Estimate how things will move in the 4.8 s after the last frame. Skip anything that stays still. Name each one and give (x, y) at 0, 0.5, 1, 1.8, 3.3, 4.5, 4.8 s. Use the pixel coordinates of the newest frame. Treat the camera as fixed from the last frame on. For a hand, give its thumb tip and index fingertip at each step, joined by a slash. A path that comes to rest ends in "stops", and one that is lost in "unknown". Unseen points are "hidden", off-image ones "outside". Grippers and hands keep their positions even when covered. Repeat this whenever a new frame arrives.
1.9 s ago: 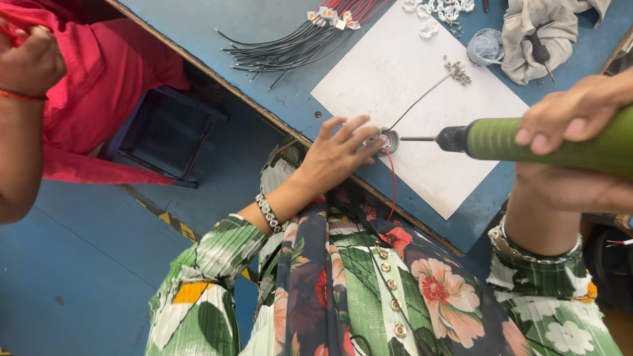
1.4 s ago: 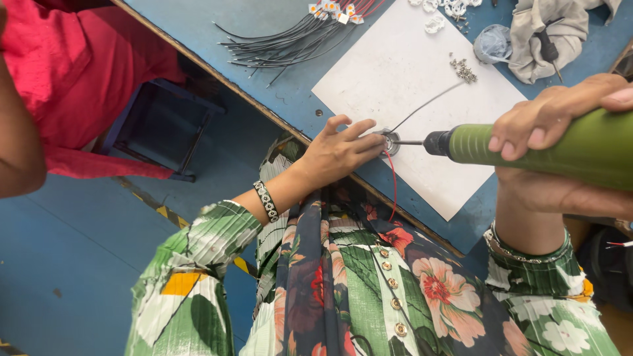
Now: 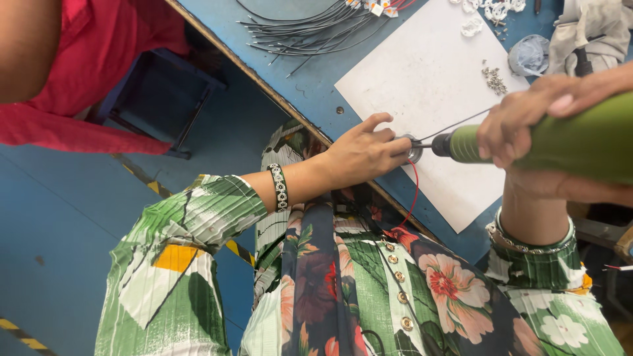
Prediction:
green electric screwdriver: (554, 138) (568, 141) (547, 133) (526, 104) (604, 72) stops
round metal LED housing with red and black wires: (409, 149) (405, 141) (407, 138) stops
left hand: (395, 156)/(404, 155) (395, 162)/(409, 121) stops
right hand: outside/(545, 114) outside/(612, 130) outside/(601, 96) (618, 149)/(545, 87) (493, 150)/(494, 137) (448, 145)/(452, 136) (446, 145)/(451, 135)

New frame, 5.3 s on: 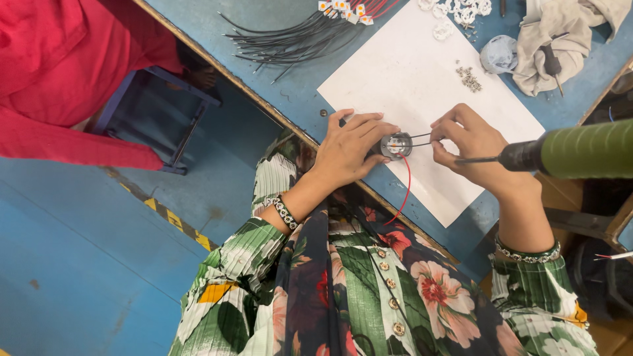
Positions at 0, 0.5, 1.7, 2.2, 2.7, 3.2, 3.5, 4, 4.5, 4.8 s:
round metal LED housing with red and black wires: (396, 145) (383, 140) (380, 152) (410, 180) (415, 189) (419, 191) (415, 194) (407, 192) (400, 183) (399, 181)
left hand: (385, 162)/(396, 130) (372, 155)/(389, 124) (366, 164)/(383, 136) (393, 190)/(403, 164) (400, 203)/(415, 169) (407, 209)/(423, 170) (404, 217)/(423, 176) (394, 212)/(412, 175) (383, 196)/(404, 166) (379, 194)/(403, 166)
right hand: (432, 148)/(435, 138) (416, 121)/(419, 119) (448, 154)/(432, 98) (465, 149)/(437, 124) (460, 153)/(430, 143) (460, 169)/(446, 159) (452, 172)/(443, 162) (445, 179)/(454, 175) (434, 185)/(437, 177) (434, 191)/(431, 184)

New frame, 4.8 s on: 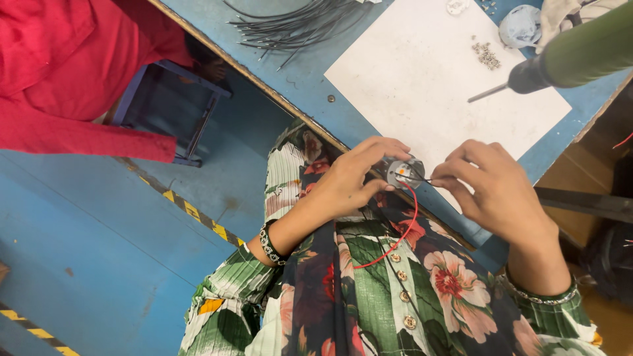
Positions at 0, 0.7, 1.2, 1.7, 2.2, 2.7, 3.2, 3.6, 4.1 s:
round metal LED housing with red and black wires: (404, 173) (396, 162) (393, 154) (403, 150) (406, 150) (407, 150) (406, 149) (403, 147) (398, 141)
left hand: (383, 186)/(407, 158) (383, 178)/(399, 148) (384, 168)/(395, 139) (378, 154)/(380, 141) (341, 149)/(338, 147) (395, 163)/(395, 147) (399, 137)/(388, 128) (377, 146)/(375, 132) (363, 142)/(362, 141)
right hand: (442, 183)/(438, 175) (417, 172)/(421, 165) (398, 159)/(402, 155) (385, 186)/(420, 126) (389, 160)/(415, 135) (391, 157)/(418, 128) (388, 159)/(420, 126) (386, 157)/(409, 130) (385, 153)/(398, 128)

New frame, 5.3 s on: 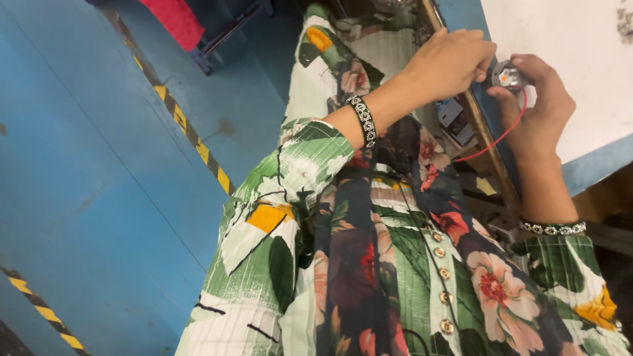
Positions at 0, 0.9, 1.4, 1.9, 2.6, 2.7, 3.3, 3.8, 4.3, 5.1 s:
round metal LED housing with red and black wires: (508, 77) (501, 90) (495, 95) (488, 105) (495, 111) (495, 111) (495, 109) (496, 109) (492, 109) (498, 108)
left hand: (482, 70)/(478, 68) (472, 84)/(465, 75) (463, 90)/(455, 85) (464, 107)/(464, 88) (491, 92)/(478, 90) (495, 88)/(481, 91) (465, 100)/(463, 95) (459, 99)/(456, 95) (432, 97)/(426, 94) (457, 103)/(460, 86)
right hand: (490, 87)/(522, 68) (481, 99)/(511, 85) (476, 107)/(510, 91) (467, 117)/(515, 96) (475, 119)/(518, 97) (477, 119)/(518, 97) (476, 122)/(509, 98) (479, 122)/(506, 106) (476, 124)/(500, 108) (476, 121)/(498, 106)

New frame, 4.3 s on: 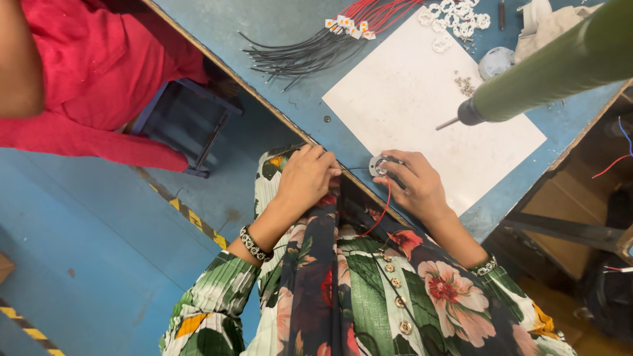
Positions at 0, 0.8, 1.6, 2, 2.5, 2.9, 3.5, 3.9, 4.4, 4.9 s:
left hand: (337, 171)/(332, 170) (351, 171)/(347, 160) (352, 175)/(348, 157) (324, 201)/(329, 195) (364, 178)/(374, 141) (389, 178)/(385, 145) (384, 179)/(386, 147) stops
right hand: (377, 180)/(384, 165) (376, 178)/(384, 163) (378, 174)/(386, 156) (385, 170)/(392, 148) (395, 201)/(386, 196) (405, 154)/(399, 146) (412, 155)/(407, 150) (410, 155)/(406, 151) (408, 155)/(402, 154) (399, 159)/(395, 157)

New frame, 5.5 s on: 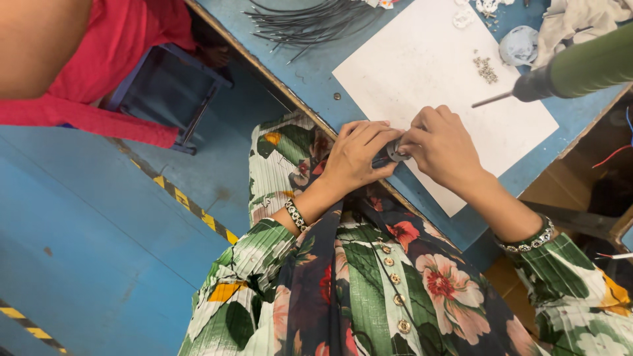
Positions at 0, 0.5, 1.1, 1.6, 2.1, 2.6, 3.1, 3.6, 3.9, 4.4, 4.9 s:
round metal LED housing with red and black wires: (397, 149) (399, 149) (399, 147) (399, 146) (398, 149) (385, 143) (393, 139) (387, 141) stops
left hand: (392, 164)/(397, 132) (393, 162)/(399, 132) (375, 168)/(373, 156) (376, 155)/(375, 154) (374, 164)/(376, 160) (366, 157)/(359, 155) (344, 159)/(338, 159) (308, 170)/(308, 170) (311, 166)/(306, 166) (306, 170)/(299, 174) (333, 181)/(327, 167)
right hand: (401, 150)/(405, 146) (404, 148)/(409, 144) (401, 148)/(407, 144) (404, 149)/(405, 145) (400, 153)/(400, 147) (390, 156)/(398, 139) (376, 152)/(398, 126) (372, 152)/(390, 138) (373, 152)/(390, 140) (374, 156)/(388, 149) (371, 157)/(387, 149)

